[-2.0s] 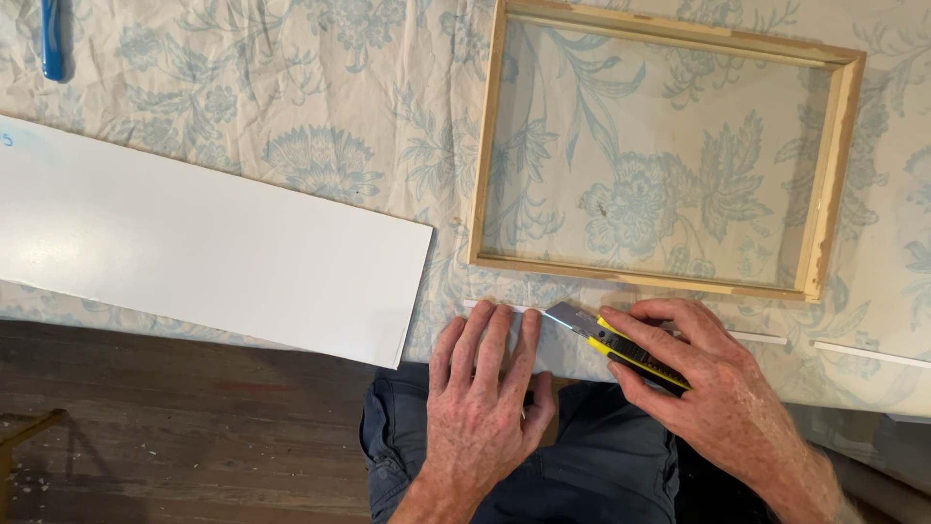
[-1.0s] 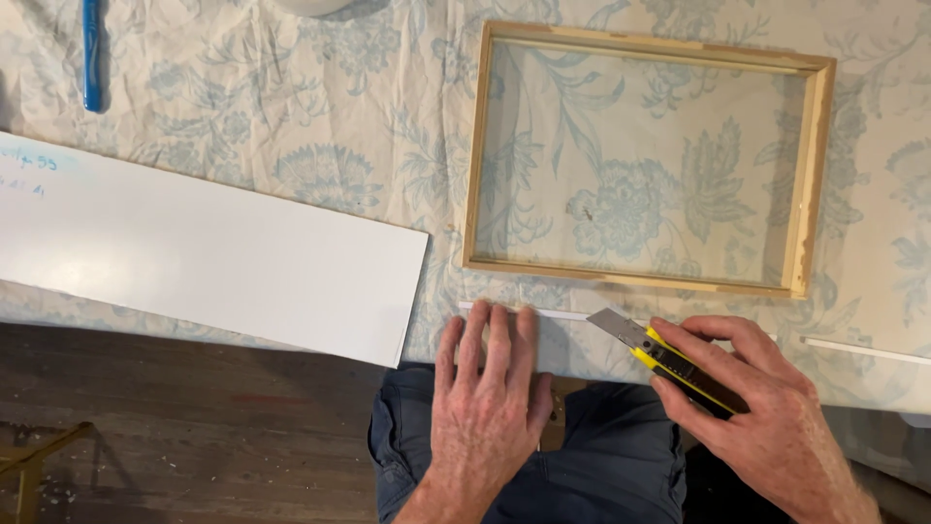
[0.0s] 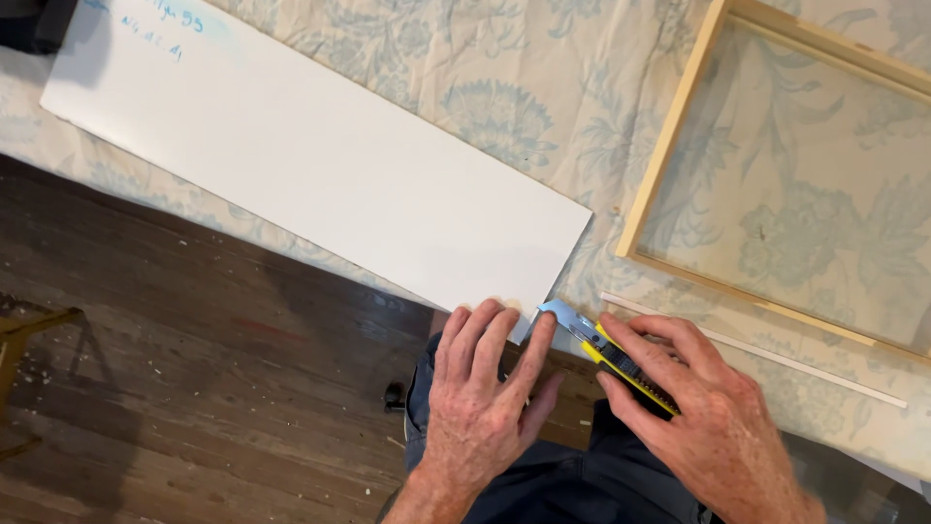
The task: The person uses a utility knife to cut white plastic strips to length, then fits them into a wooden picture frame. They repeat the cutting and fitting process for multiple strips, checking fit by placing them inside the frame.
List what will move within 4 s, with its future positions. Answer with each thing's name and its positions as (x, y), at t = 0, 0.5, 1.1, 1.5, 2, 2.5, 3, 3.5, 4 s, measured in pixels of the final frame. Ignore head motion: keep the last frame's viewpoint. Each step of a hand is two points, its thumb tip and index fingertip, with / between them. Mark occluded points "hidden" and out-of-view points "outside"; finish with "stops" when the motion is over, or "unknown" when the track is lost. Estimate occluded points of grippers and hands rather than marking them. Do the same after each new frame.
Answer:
yellow and black utility knife: (617, 361) (614, 363) (613, 359) (613, 356) (612, 358) (605, 359) (604, 361) (600, 346) (622, 344)
left hand: (557, 367)/(550, 319) (561, 368)/(547, 318) (561, 369)/(548, 318) (562, 365)/(534, 311) (565, 365)/(535, 309) (567, 371)/(530, 310) (565, 372)/(532, 313) (568, 356)/(526, 297) (570, 369)/(533, 322)
right hand: (607, 376)/(599, 316) (605, 377)/(596, 317) (602, 379)/(596, 317) (601, 375)/(592, 311) (598, 378)/(592, 319) (594, 375)/(589, 319) (593, 374)/(591, 319) (589, 364)/(587, 307) (608, 363)/(613, 305)

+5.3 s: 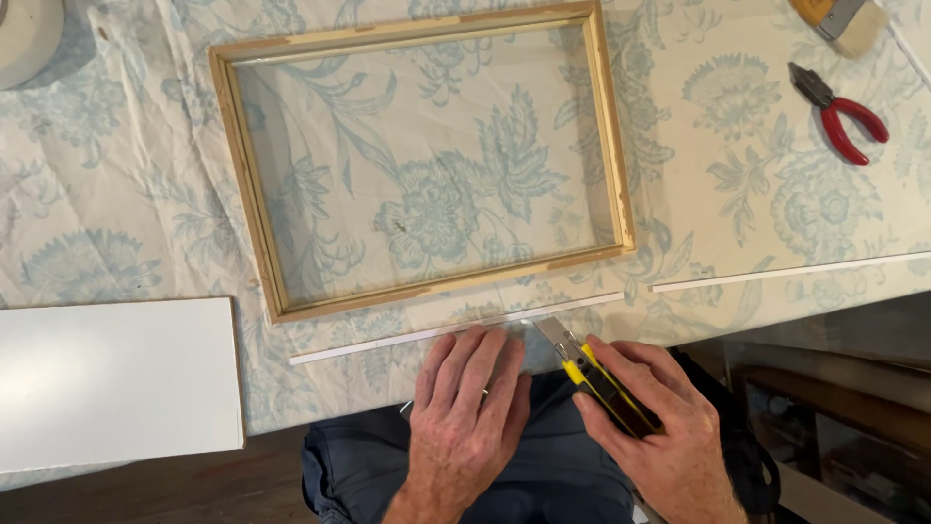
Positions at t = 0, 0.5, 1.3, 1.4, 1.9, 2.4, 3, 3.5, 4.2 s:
yellow and black utility knife: (599, 381) (594, 382) (603, 382) (604, 382) (607, 381) (608, 380) (610, 377) (642, 342) (634, 306)
left hand: (524, 375)/(520, 345) (532, 373)/(520, 333) (526, 370)/(527, 330) (526, 369)/(527, 329) (528, 371)/(529, 326) (525, 373)/(528, 323) (528, 372)/(534, 319) (529, 372)/(521, 326) (503, 385)/(495, 342)
right hand: (585, 396)/(591, 342) (579, 394)/(585, 338) (585, 391)/(592, 339) (586, 390)/(592, 338) (587, 389)/(595, 340) (591, 387)/(597, 339) (594, 385)/(597, 337) (636, 367)/(593, 313) (594, 339)/(515, 333)

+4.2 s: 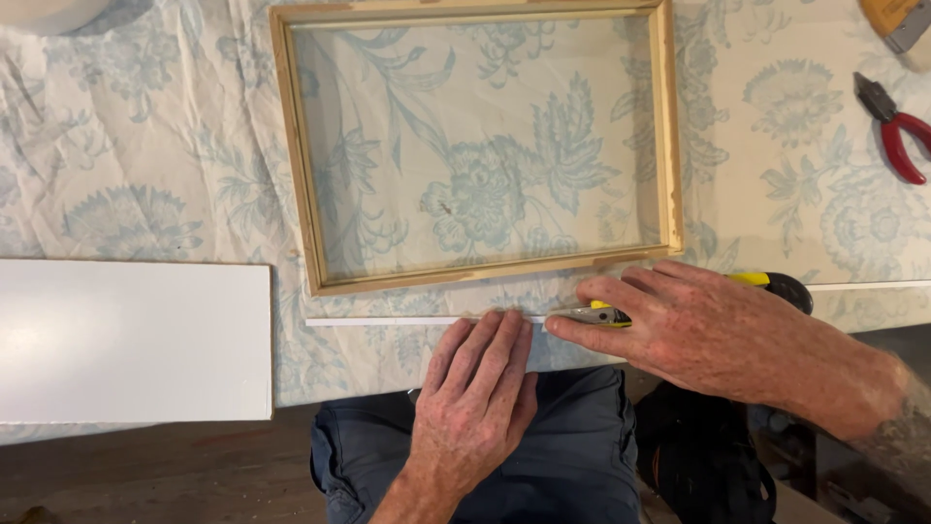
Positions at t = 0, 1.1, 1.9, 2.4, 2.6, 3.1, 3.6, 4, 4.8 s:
yellow and black utility knife: (676, 301) (674, 300) (550, 295) (526, 294) (542, 291) (596, 275) (799, 194) (864, 238) (864, 238)
thin white plastic strip: (484, 319) (484, 319) (484, 319) (484, 319) (484, 319) (484, 319) (527, 317) (600, 405) outside
left hand: (535, 372)/(531, 327) (524, 371)/(523, 326) (539, 380)/(554, 353) (539, 378)/(557, 355) (540, 378)/(554, 351) (541, 383)/(548, 337) (510, 325)/(542, 328) (594, 430)/(605, 368) outside
right hand: (629, 333)/(550, 320) (616, 346)/(551, 320) (500, 340)/(428, 335) (476, 333)/(402, 328) (491, 332)/(416, 328) (577, 321)/(501, 291) (781, 184)/(787, 144) (746, 392)/(768, 379) outside

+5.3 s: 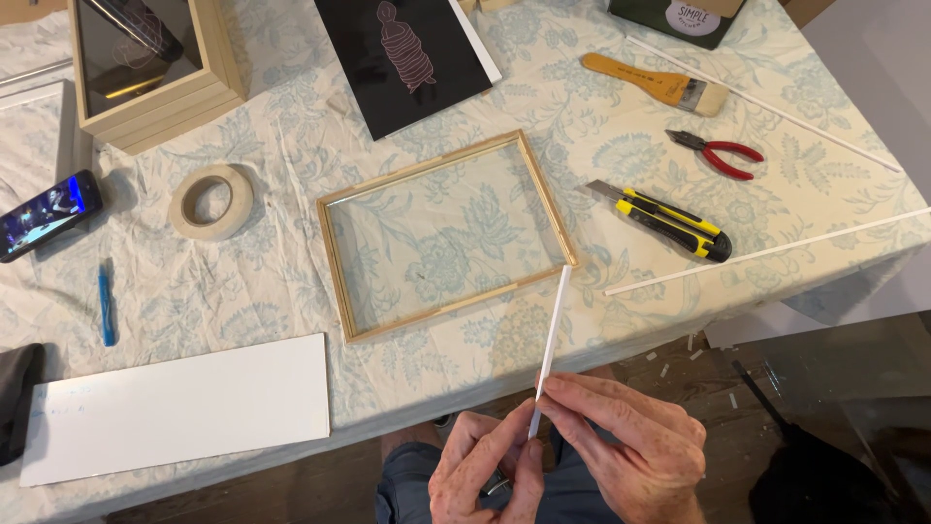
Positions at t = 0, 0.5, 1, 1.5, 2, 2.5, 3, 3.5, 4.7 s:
thin white plastic strip: (537, 408) (539, 405) (540, 402) (499, 378) (514, 374) (490, 363) (467, 376) (463, 376) (451, 370)
left hand: (537, 437)/(528, 397) (536, 440)/(529, 400) (537, 436)/(531, 397) (496, 388)/(494, 365) (510, 392)/(513, 365) (489, 375)/(498, 344) (473, 395)/(475, 360) (472, 400)/(472, 364) (468, 408)/(464, 371)
right hand: (542, 400)/(548, 382) (542, 403)/(552, 382) (545, 401)/(563, 393) (646, 273)/(626, 264) (698, 167)/(700, 162) (532, 438)/(535, 420) (516, 483)/(532, 482) (525, 493)/(536, 482) (519, 491)/(533, 481)

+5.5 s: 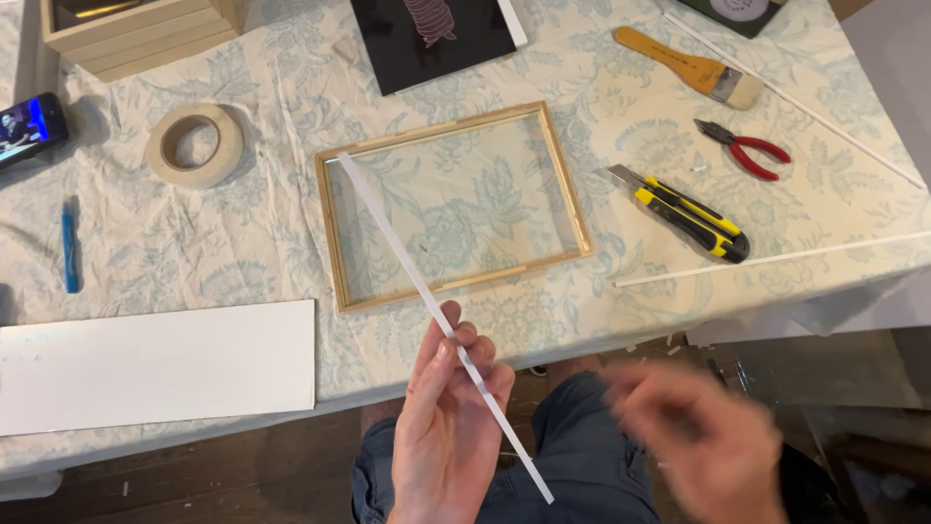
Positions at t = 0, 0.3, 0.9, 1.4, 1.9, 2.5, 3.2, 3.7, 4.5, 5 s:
thin white plastic strip: (447, 327) (451, 309) (465, 283) (456, 247) (457, 254) (444, 255) (452, 263) (454, 261) (447, 265) (442, 264)
left hand: (447, 345)/(458, 307) (454, 328)/(464, 291) (457, 295)/(464, 273) (479, 252)/(486, 233) (451, 263)/(456, 239) (377, 289)/(383, 274) (380, 290)/(391, 281) (386, 291)/(391, 285) (372, 285)/(385, 283) (377, 300)/(382, 288)
right hand: (624, 403)/(630, 408) (727, 173)/(734, 158) (733, 125)/(728, 115) (579, 212)/(561, 197) (577, 226)/(553, 206) (551, 237)/(536, 225) (558, 254)/(551, 238) (557, 250)/(550, 244) (513, 263)/(516, 257) (435, 287)/(425, 278)

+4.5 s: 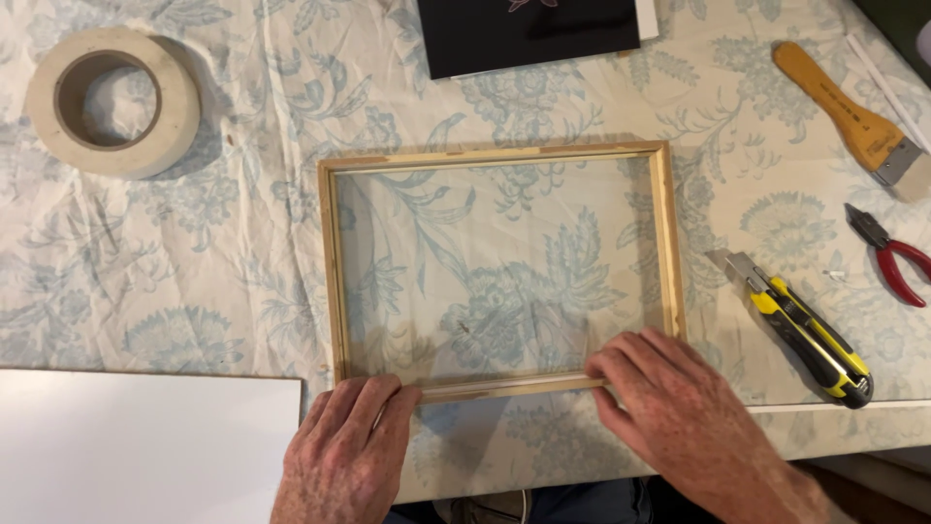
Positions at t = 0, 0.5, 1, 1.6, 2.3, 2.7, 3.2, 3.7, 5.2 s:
thin white plastic strip: (506, 381) (500, 380) (494, 384) (503, 377) (513, 379) (507, 383) (512, 396) (354, 343) (510, 201)
wooden picture frame with glass: (503, 275) (503, 275) (503, 275) (503, 275) (503, 275) (503, 275) (507, 284) (492, 285) (494, 315)
left hand: (394, 396)/(412, 389) (397, 410)/(405, 392) (376, 419)/(387, 392) (385, 394)/(405, 387) (385, 404)/(403, 389) (445, 466)/(429, 418) (562, 455)/(511, 380) (410, 378)/(340, 300) (489, 185)/(511, 185)
right hand: (591, 381)/(599, 378) (481, 400)/(471, 391) (412, 414)/(404, 407) (634, 384)/(630, 364) (665, 382)/(662, 366) (654, 385)/(659, 358) (477, 171)/(483, 156) (643, 319)/(634, 241) (568, 482)/(505, 447)

